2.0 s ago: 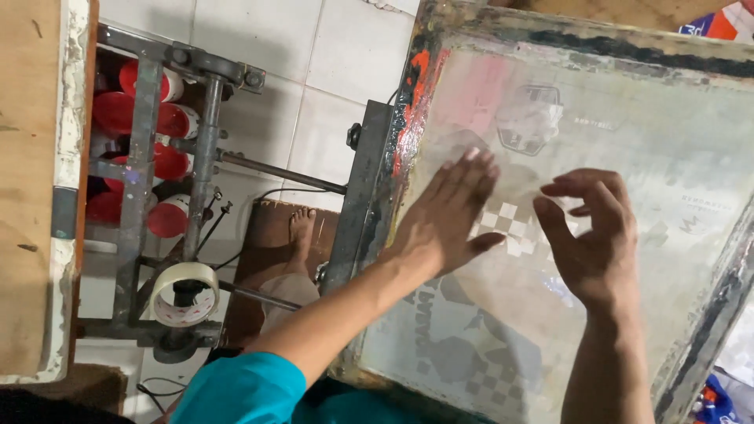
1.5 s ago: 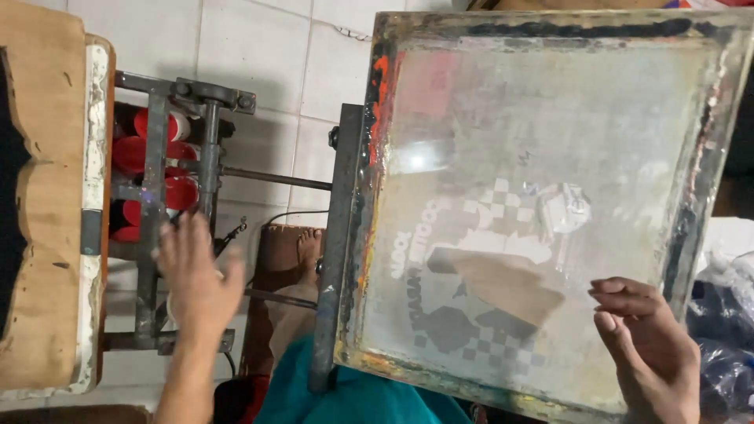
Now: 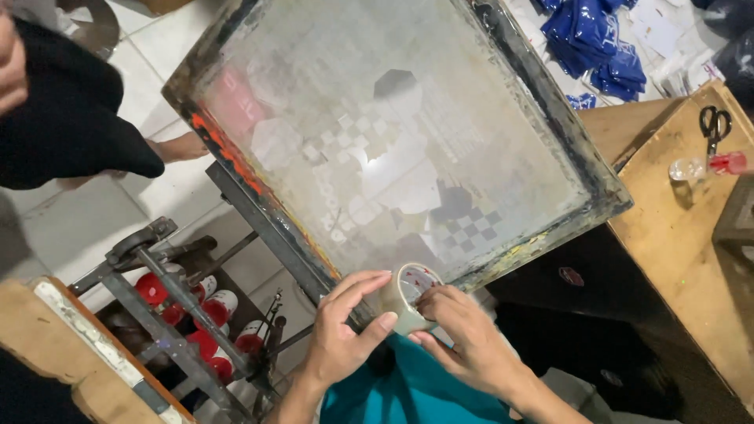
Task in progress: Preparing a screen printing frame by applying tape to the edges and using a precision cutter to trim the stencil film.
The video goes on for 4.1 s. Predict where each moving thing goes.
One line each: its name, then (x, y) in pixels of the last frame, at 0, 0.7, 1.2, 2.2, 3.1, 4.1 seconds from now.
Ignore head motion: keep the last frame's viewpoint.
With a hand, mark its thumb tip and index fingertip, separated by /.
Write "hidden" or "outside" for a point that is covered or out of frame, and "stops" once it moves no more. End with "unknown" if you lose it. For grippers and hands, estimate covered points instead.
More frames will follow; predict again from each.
roll of clear tape: (410, 298) (434, 288) (423, 280) (425, 256) (460, 235) (549, 246)
left hand: (392, 311)/(391, 277) (405, 276)/(414, 273) (401, 266)/(404, 239) (404, 229)/(407, 225) (453, 188)/(450, 190) (432, 61)/(422, 65)
right hand: (410, 338)/(418, 322) (420, 316)/(428, 308) (409, 310)/(418, 306) (426, 299)/(428, 255) (459, 273)/(474, 265) (540, 237)/(551, 226)

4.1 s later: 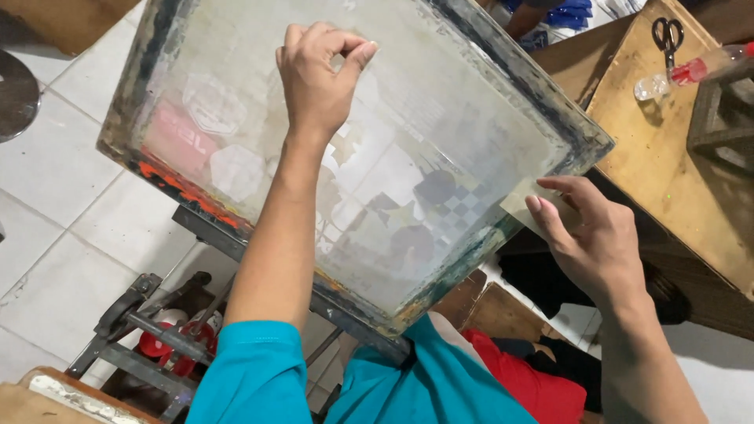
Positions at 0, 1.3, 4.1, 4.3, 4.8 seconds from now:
roll of clear tape: (542, 210) (537, 205) (628, 161) stops
strip of clear tape: (442, 130) (442, 125) hidden hidden (467, 158)
left hand: (374, 46)/(366, 53) (375, 42)/(367, 56) outside (429, 388)/(443, 412) (387, 76)/(361, 22)
right hand: (532, 203)/(540, 188) (529, 191)/(538, 189) outside outside (543, 207)/(543, 215)

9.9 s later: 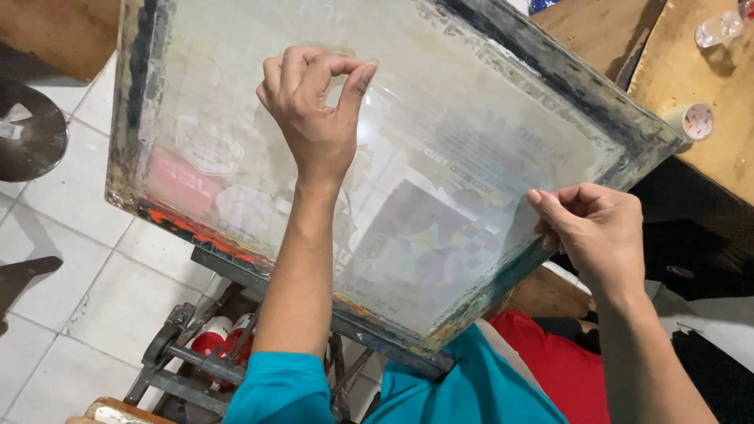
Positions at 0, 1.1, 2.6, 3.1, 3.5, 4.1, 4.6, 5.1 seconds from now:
left hand: (371, 63)/(359, 74) (365, 60)/(348, 80) (372, 56)/(355, 76) (371, 57)/(355, 75) (374, 57)/(355, 75) (371, 57)/(353, 75) (371, 58)/(353, 75) (363, 59)/(329, 60)

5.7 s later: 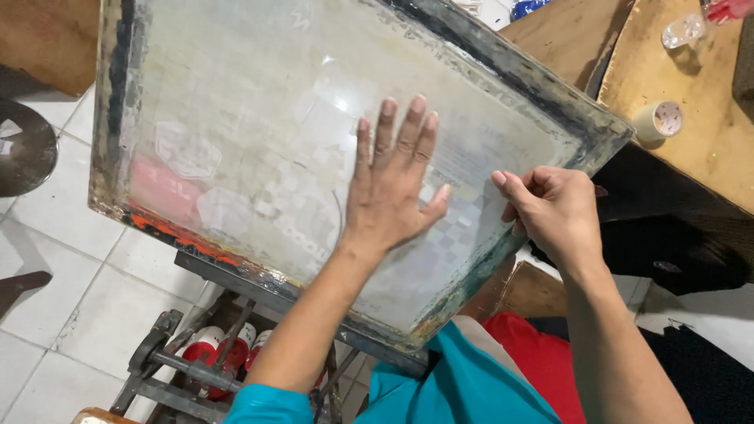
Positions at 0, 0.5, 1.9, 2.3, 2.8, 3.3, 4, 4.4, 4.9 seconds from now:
strip of clear tape: (412, 130) (423, 144) (425, 140) (425, 140) (425, 140) (425, 140) (425, 140) (425, 140) hidden
left hand: (449, 189)/(431, 115) (516, 256)/(538, 204) (429, 120)/(361, 73) (510, 235)/(515, 186) (510, 236)/(507, 184) (519, 237)/(511, 183) (449, 186)/(426, 122) (373, 108)/(303, 43) (512, 329)/(503, 282)
right hand: (496, 174)/(507, 214) (564, 212)/(568, 245) (556, 291)/(550, 279) (549, 292)/(545, 282) (543, 292)/(544, 288) (544, 310)/(547, 309) (555, 322)/(556, 321) (563, 315)/(562, 314) (547, 277)/(542, 265)

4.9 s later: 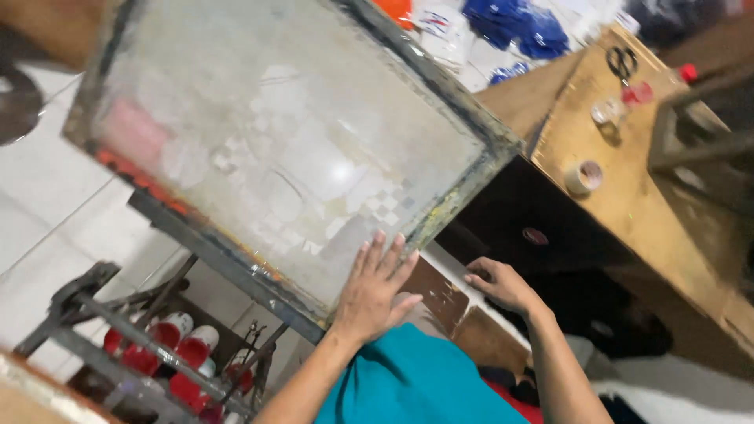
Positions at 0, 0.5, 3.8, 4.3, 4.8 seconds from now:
left hand: (420, 303)/(417, 257) (350, 413)/outside outside outside outside
right hand: (465, 275)/(465, 268) (454, 265)/(455, 270) unknown

